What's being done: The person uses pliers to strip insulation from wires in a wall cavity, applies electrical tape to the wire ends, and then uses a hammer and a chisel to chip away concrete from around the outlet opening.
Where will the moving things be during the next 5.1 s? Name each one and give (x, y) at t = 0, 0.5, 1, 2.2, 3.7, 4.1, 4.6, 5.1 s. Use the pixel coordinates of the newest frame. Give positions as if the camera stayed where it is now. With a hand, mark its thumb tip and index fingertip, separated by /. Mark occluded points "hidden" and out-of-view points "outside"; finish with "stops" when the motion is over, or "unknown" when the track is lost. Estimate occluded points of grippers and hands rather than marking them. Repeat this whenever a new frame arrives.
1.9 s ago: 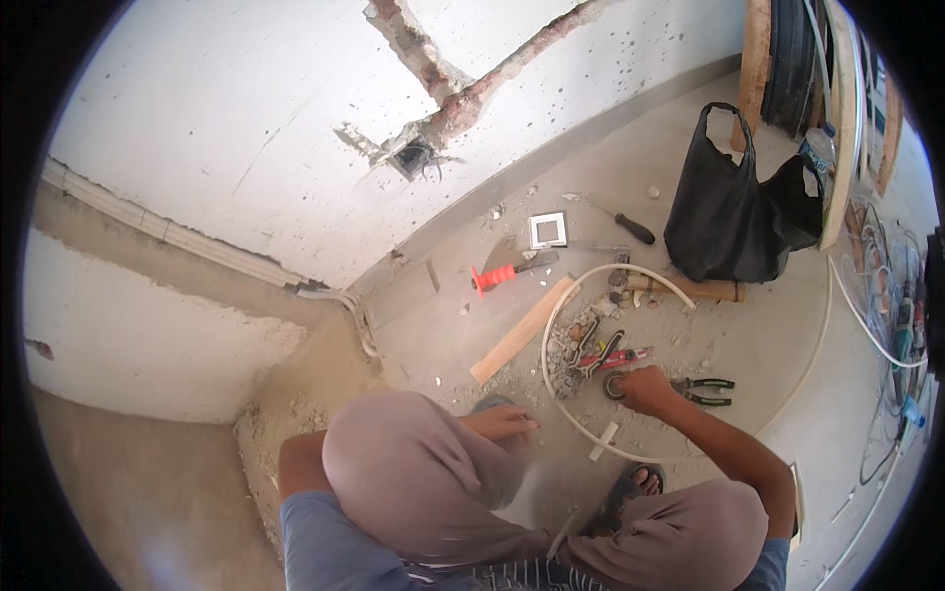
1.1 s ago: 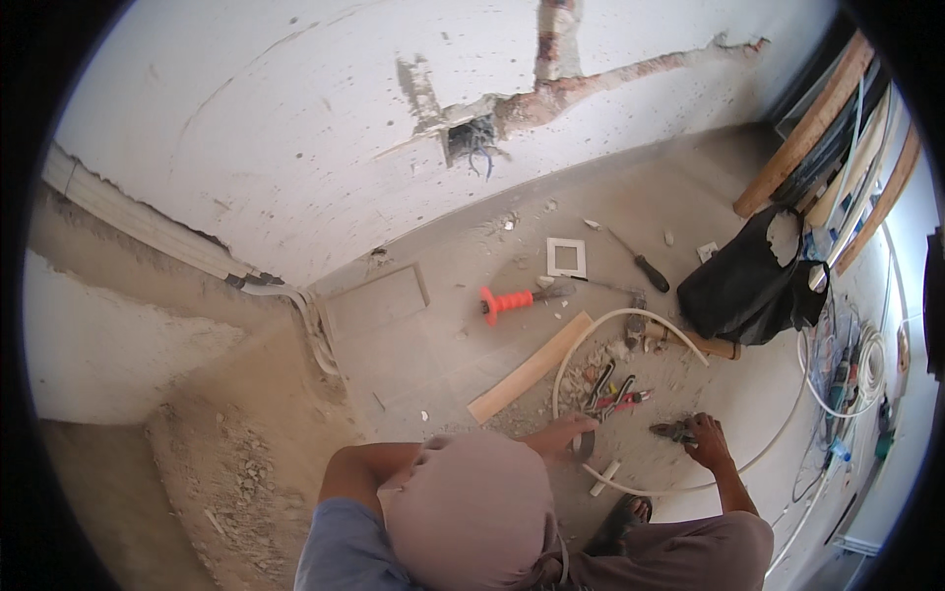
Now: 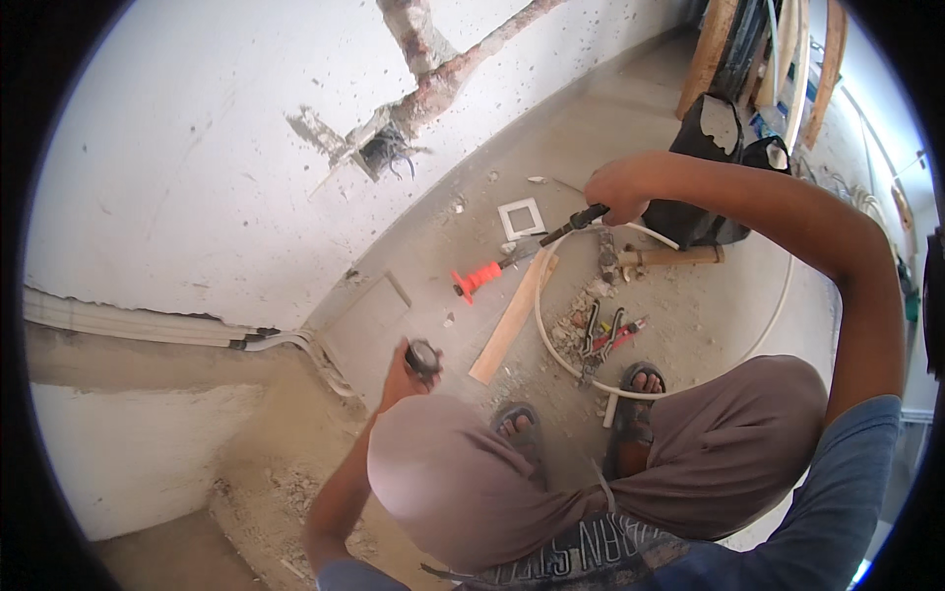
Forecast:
black electrical tape roll: (422, 359) (464, 430) hidden (546, 427) hidden hidden hidden hidden
green and black pliers: (579, 220) (582, 176) (572, 197) (575, 231) (408, 189) (413, 199) (430, 205) (450, 190)
left hand: (402, 339)/(426, 342) (469, 414)/(480, 439) (559, 396)/(554, 396) (552, 428)/(555, 417) unknown
right hand: (611, 223)/(619, 211) (611, 188)/(617, 180) (592, 208)/(595, 203) (574, 225)/(570, 235) (410, 193)/(396, 198) (427, 197)/(422, 215) (452, 209)/(454, 230) (470, 188)/(459, 201)

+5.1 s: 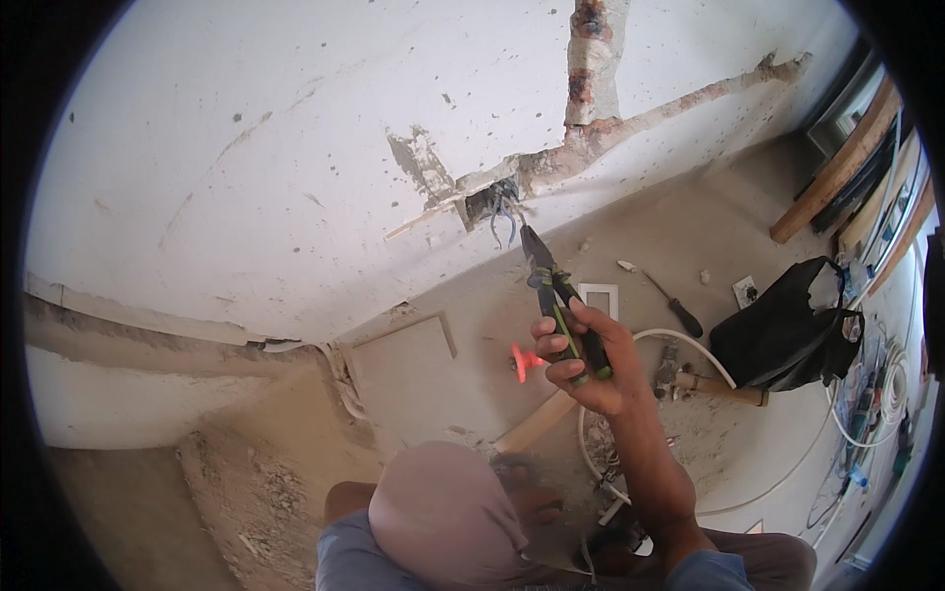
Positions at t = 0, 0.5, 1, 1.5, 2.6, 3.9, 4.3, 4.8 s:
black electrical tape roll: hidden hidden hidden hidden (473, 383) (452, 382) stops
green and black pliers: (552, 290) (595, 282) (576, 272) (652, 325) (629, 283) (599, 254) (617, 226) (616, 214)
right hand: (578, 300)/(562, 313) (609, 322)/(614, 308) (591, 312)/(604, 294) (649, 348)/(662, 335) (620, 304)/(611, 296) (552, 274)/(547, 250) (564, 264)/(561, 248) (570, 250)/(574, 234)

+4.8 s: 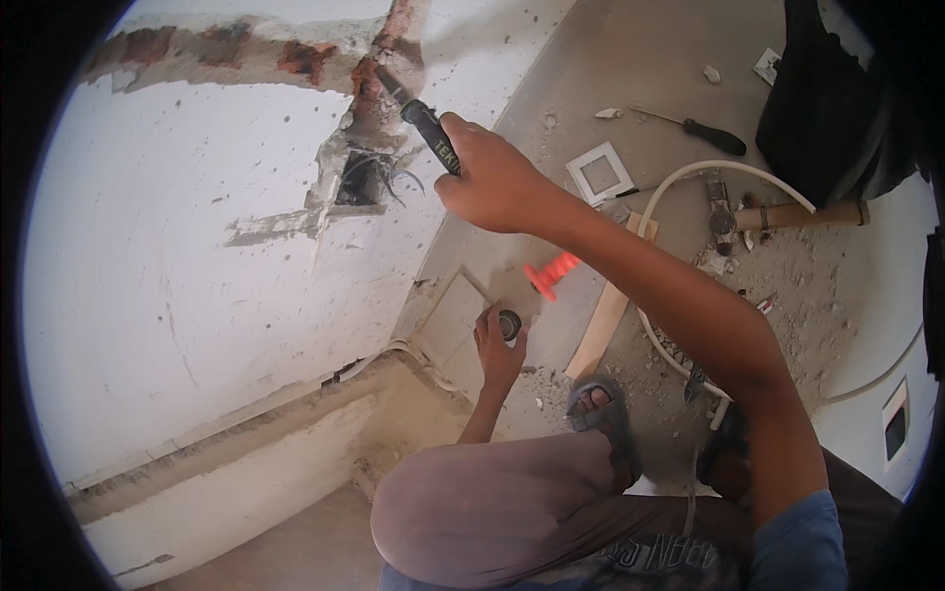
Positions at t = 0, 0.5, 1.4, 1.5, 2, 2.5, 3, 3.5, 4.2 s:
green and black pliers: (421, 118) (421, 171) (522, 131) (534, 133) (437, 114) (584, 106) (664, 193) (674, 211) (674, 211)
left hand: (524, 331)/(498, 303) (525, 330)/(500, 302) (526, 329)/(498, 305) (526, 329)/(498, 307) (526, 329)/(497, 306) (529, 328)/(499, 306) (519, 322)/(502, 292) (546, 356)/(496, 313) (541, 354)/(486, 306)
right hand: (451, 172)/(451, 150) (446, 209)/(439, 190) (547, 201)/(545, 177) (555, 204)/(554, 184) (444, 176)/(448, 160) (597, 174)/(590, 149) (683, 218)/(680, 184) (531, 325)/(532, 313) (535, 340)/(531, 333)

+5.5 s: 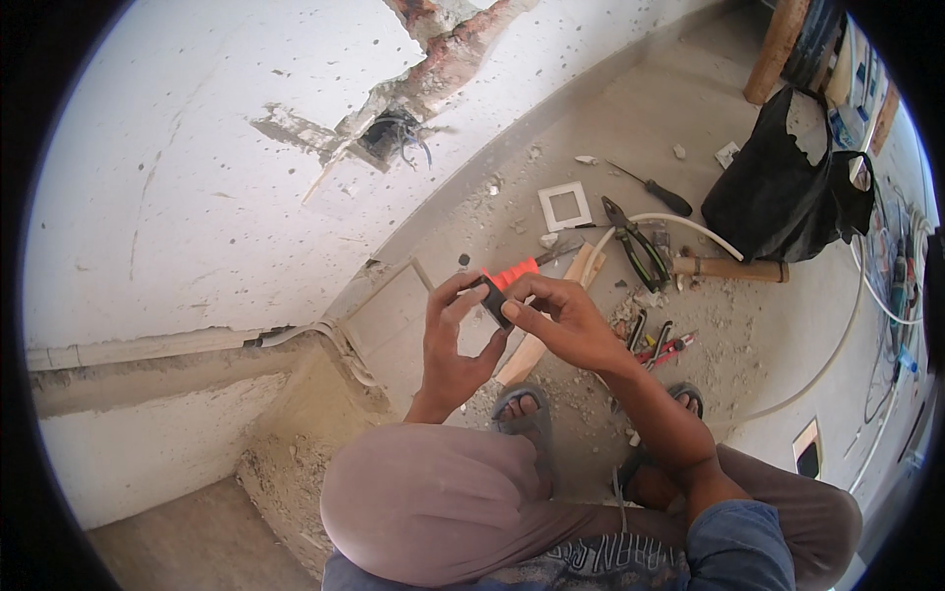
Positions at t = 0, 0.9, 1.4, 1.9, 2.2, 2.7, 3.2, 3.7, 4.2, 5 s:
black electrical tape roll: (495, 301) (498, 307) (490, 305) (486, 306) (487, 309) (490, 308) (486, 286) (549, 211) (574, 202) (589, 204)
left hand: (501, 329)/(483, 286) (511, 325)/(498, 310) (501, 318)/(493, 308) (501, 326)/(488, 314) (501, 327)/(488, 317) (496, 331)/(489, 318) (487, 312)/(485, 297) (379, 203)/(389, 186) (388, 135)/(413, 126) (411, 145)/(418, 137)
right hand: (509, 314)/(505, 314) (526, 309)/(522, 294) (521, 305)/(516, 294) (519, 310)/(518, 298) (517, 310)/(516, 293) (515, 304)/(516, 292) (511, 291)/(510, 290) (573, 207)/(547, 199) (598, 198)/(571, 187) (611, 200)/(585, 190)

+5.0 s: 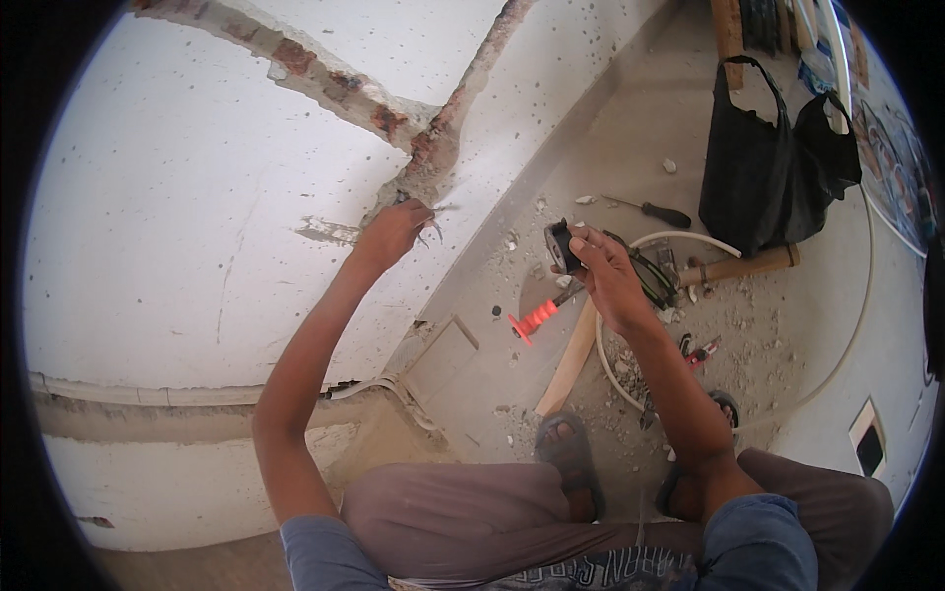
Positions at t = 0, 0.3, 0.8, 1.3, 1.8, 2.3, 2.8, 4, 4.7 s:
black electrical tape roll: (561, 247) (555, 244) (548, 259) (554, 252) (540, 258) (517, 260) (474, 208) (518, 328) hidden
green and black pliers: (644, 267) (644, 267) (644, 267) (644, 267) (644, 267) (644, 267) (644, 267) (635, 258) (497, 189)
left hand: (424, 224)/(429, 217) (434, 215)/(431, 211) (437, 216)/(434, 212) (421, 218)/(424, 209) (418, 220)/(424, 203) (487, 257)/(485, 253) (440, 214)/(434, 212) (500, 324)/(501, 314) (564, 416)/(569, 412)
right hand: (577, 239)/(558, 235) (566, 228)/(550, 242) (556, 242)/(544, 262) (563, 236)/(549, 254) (550, 249)/(545, 268) (523, 258)/(525, 262) (481, 232)/(487, 212) (644, 281)/(646, 246) (518, 199)/(533, 186)

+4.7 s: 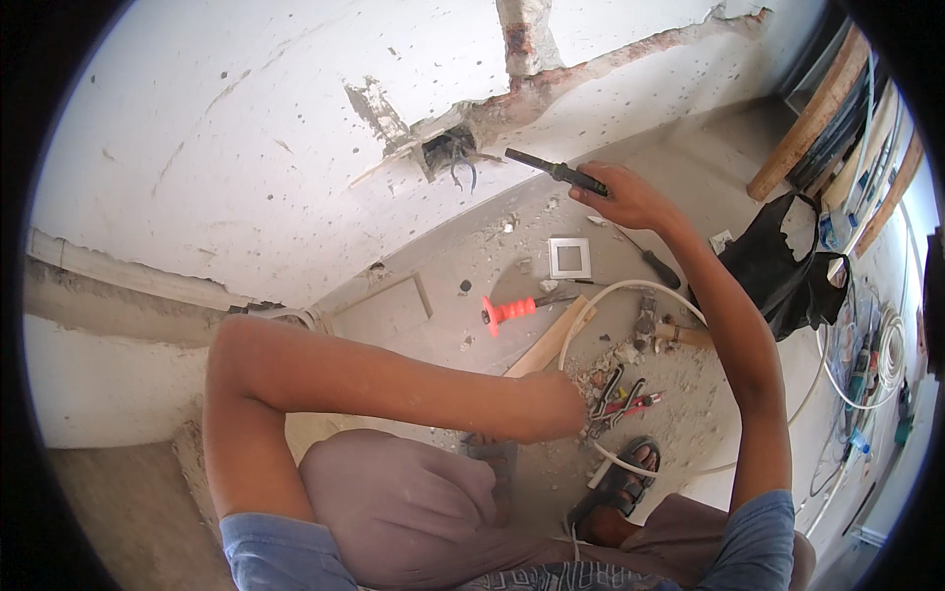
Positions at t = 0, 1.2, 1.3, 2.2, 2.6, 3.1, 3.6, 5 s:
right hand: (574, 193)/(586, 188) (572, 204)/(587, 211) (580, 197)/(594, 195) (567, 196)/(580, 196) (567, 194)/(581, 192) (564, 196)/(580, 195) (561, 189)/(574, 183) (555, 193)/(575, 195)

